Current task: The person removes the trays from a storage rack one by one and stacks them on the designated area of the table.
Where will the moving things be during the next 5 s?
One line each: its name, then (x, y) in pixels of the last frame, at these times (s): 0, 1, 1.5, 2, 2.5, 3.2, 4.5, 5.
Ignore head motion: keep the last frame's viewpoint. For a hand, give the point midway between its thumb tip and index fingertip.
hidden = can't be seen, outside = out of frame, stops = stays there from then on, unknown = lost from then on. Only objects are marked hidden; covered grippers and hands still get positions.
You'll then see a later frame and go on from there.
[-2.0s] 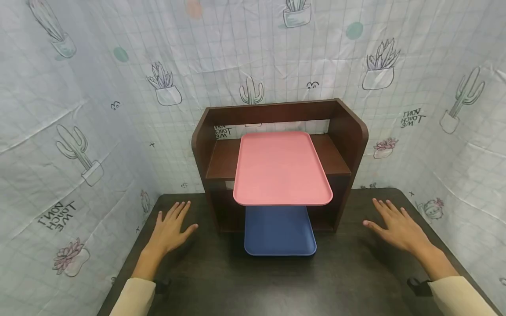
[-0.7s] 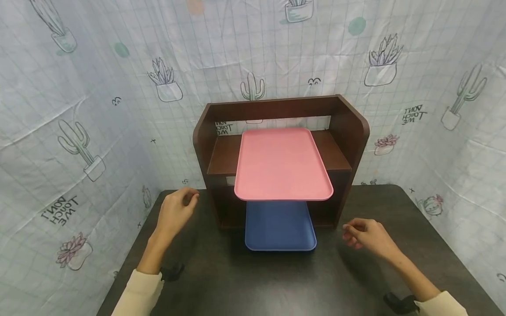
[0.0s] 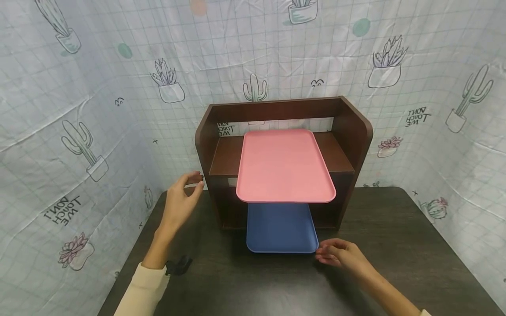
left hand: (212, 177) (221, 168) stops
right hand: (329, 245) (306, 259) (300, 254) (300, 248) (304, 242) (314, 237) (331, 233) (336, 227)

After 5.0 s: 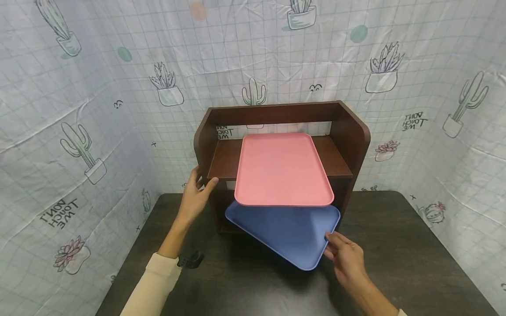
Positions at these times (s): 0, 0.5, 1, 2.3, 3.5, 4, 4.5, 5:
blue plastic tray: (285, 227) (284, 229) (285, 231) hidden (282, 267) (283, 271) stops

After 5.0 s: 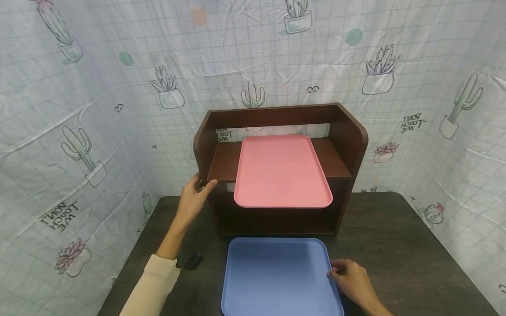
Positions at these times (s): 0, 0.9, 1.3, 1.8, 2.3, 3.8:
right hand: (336, 267) (337, 264) (340, 253) (337, 239) (334, 223) (314, 193)

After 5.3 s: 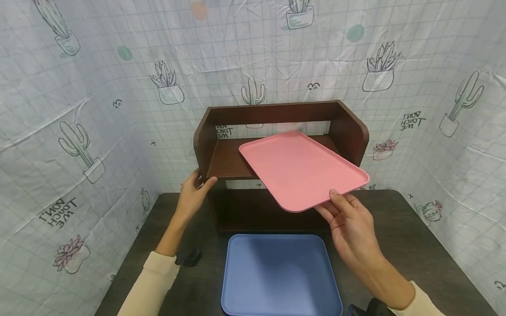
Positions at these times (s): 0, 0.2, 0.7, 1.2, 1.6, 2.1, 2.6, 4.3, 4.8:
pink plastic tray: (300, 169) (298, 168) (294, 169) (289, 174) (283, 183) (286, 198) hidden (284, 254) (284, 263)
right hand: (339, 187) (341, 187) (348, 185) (353, 186) (358, 188) (364, 196) unknown

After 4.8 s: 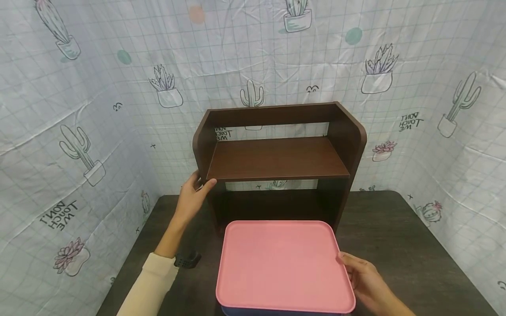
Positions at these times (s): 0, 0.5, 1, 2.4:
pink plastic tray: (283, 264) (279, 273) stops
right hand: (345, 255) (339, 262) stops

